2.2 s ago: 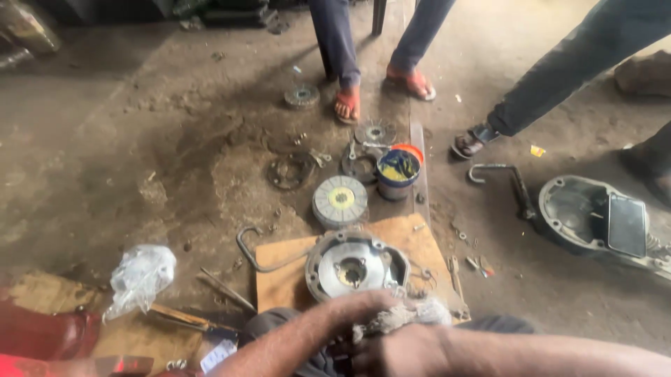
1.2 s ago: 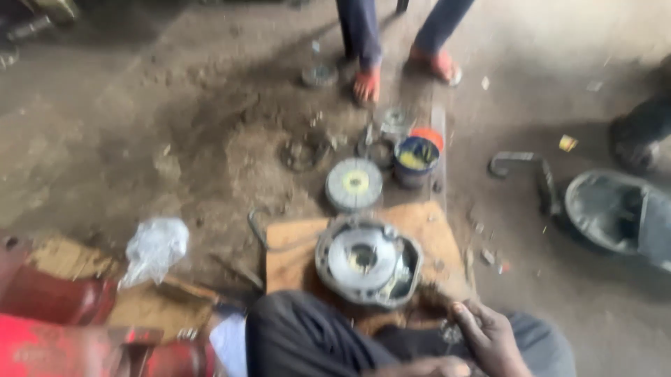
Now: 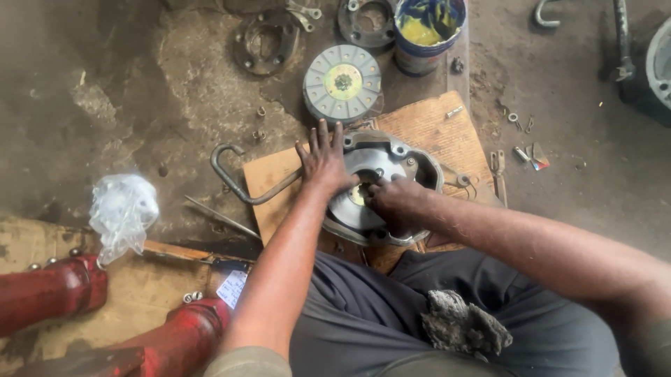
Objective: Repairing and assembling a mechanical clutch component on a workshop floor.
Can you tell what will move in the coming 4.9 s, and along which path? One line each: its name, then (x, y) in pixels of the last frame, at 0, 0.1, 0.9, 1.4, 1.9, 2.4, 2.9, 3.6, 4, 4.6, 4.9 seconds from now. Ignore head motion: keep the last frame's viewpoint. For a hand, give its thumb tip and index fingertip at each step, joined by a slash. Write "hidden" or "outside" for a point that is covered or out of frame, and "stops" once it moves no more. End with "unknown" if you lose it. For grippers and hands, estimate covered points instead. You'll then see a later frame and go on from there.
shiny steel ring-shaped pressure plate: (366, 188) (367, 188) (360, 187) (353, 182) (359, 184) (358, 186) (359, 187) (356, 182) (354, 178) (358, 173) (360, 177)
left hand: (357, 182)/(336, 119) (357, 183)/(339, 119) (350, 183)/(344, 119) (344, 180)/(354, 141) (349, 179)/(359, 145) (351, 176)/(356, 137) (350, 178)/(349, 143) (347, 171)/(345, 140) (344, 166)/(343, 135) (313, 151)/(321, 151) (336, 168)/(333, 145)
right hand: (386, 226)/(375, 202) (390, 225)/(373, 204) (396, 221)/(368, 207) (387, 218)/(362, 205) (389, 218)/(364, 206) (385, 221)/(362, 204) (390, 219)/(364, 206) (388, 218)/(359, 204) (381, 214)/(355, 202) (369, 210)/(356, 202) (364, 185)/(356, 191)

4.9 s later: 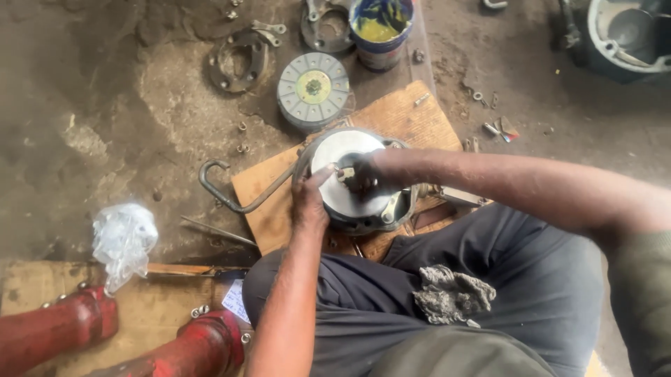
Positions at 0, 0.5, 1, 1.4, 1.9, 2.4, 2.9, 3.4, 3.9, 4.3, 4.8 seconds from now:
left hand: (329, 167)/(324, 145) (327, 165)/(327, 151) (327, 169)/(323, 152) (325, 169)/(329, 156) (325, 170)/(333, 161) (325, 169)/(331, 159) (329, 173)/(334, 159) (325, 169)/(332, 159) (319, 173)/(325, 163) (316, 176)/(323, 168) (319, 177)/(324, 170)
right hand: (360, 181)/(353, 188) (410, 197)/(411, 157) (406, 201)/(404, 174) (407, 199)/(403, 176) (431, 201)/(445, 154) (429, 200)/(437, 154) (427, 198)/(424, 177) (425, 197)/(423, 187) (418, 195)/(412, 184) (420, 174)/(413, 161) (396, 182)/(401, 187)

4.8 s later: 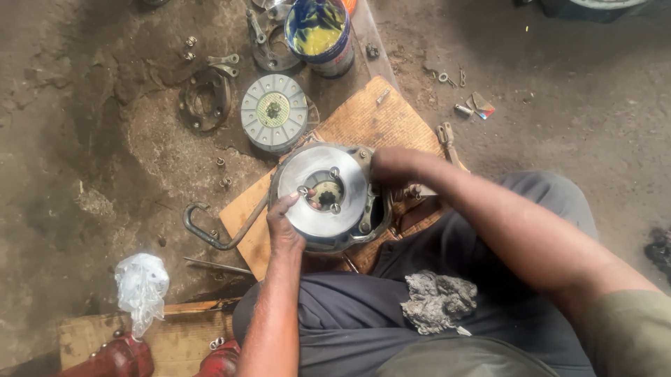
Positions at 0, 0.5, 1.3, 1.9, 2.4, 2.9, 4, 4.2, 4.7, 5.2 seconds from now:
shiny steel ring-shaped pressure plate: (322, 191) (321, 192) (317, 192) (308, 204) (328, 190) (325, 190) (328, 194) (329, 193) (328, 191) (323, 193)
left hand: (295, 196)/(304, 185) (293, 199)/(302, 187) (289, 200)/(299, 184) (281, 213)/(283, 186) (300, 197)/(308, 180) (297, 195)/(309, 185) (301, 198)/(311, 186) (301, 198)/(313, 189) (301, 198)/(311, 186) (297, 199)/(302, 183)
right hand: (380, 182)/(388, 185) (377, 178)/(375, 185) (377, 170)/(373, 178) (278, 127)/(301, 151) (408, 214)/(414, 221) (408, 216)/(409, 213) (466, 137)/(474, 138) (454, 147)/(460, 143) (448, 164)/(450, 157) (416, 204)/(414, 179)

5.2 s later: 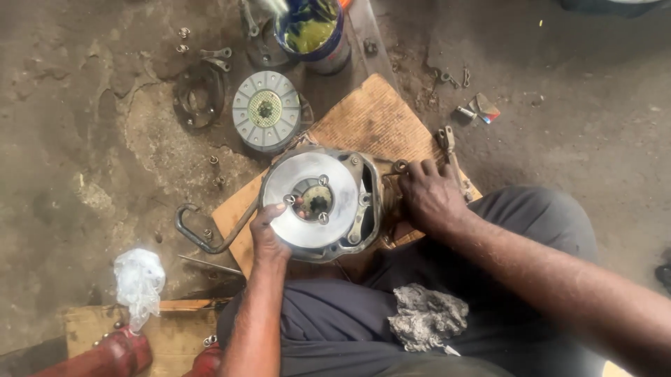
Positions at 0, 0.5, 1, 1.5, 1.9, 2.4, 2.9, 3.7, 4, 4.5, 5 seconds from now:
left hand: (280, 206)/(288, 188) (281, 204)/(289, 185) (277, 207)/(285, 185) (281, 213)/(287, 189) (278, 212)/(285, 188) (276, 213)/(282, 190) (275, 212)/(282, 189) (275, 214)/(281, 188) (272, 215)/(278, 190) (273, 218)/(279, 192) (269, 221)/(275, 196)
right hand: (408, 209)/(406, 182) (430, 192)/(441, 158) (420, 180)/(434, 165) (409, 188)/(432, 160) (378, 180)/(369, 165) (372, 188)/(359, 184) (374, 203)/(359, 182) (360, 185)/(353, 175) (359, 186)/(365, 197) (354, 182)/(354, 184) (358, 182)/(358, 184)

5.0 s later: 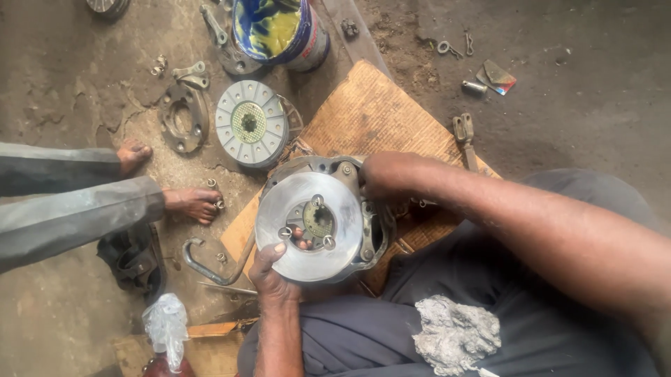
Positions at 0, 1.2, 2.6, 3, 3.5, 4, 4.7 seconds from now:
left hand: (280, 249)/(287, 218) (278, 254)/(283, 225) (289, 263)/(286, 233) stops

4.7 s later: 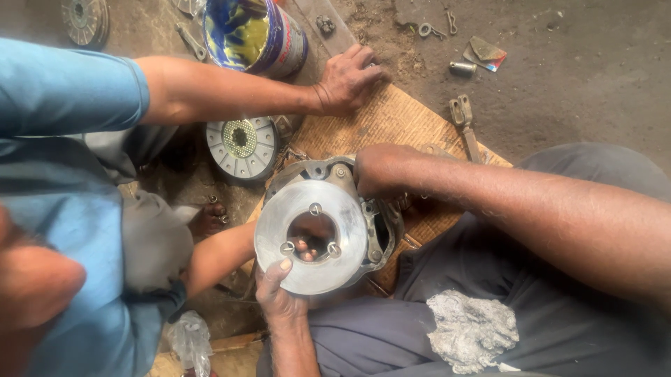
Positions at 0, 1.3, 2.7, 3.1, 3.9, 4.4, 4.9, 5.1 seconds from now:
left hand: (285, 265)/(285, 236) (293, 264)/(298, 232) (287, 267)/(286, 236) (292, 276)/(288, 240) (291, 279)/(284, 238) (289, 286)/(283, 241) stops
right hand: (366, 193)/(366, 190) (417, 198)/(410, 145) (372, 195)/(366, 195) (366, 187)/(374, 196) (363, 192)/(371, 194) (366, 192)/(364, 194) (362, 194)/(373, 202) (357, 193)/(369, 197)

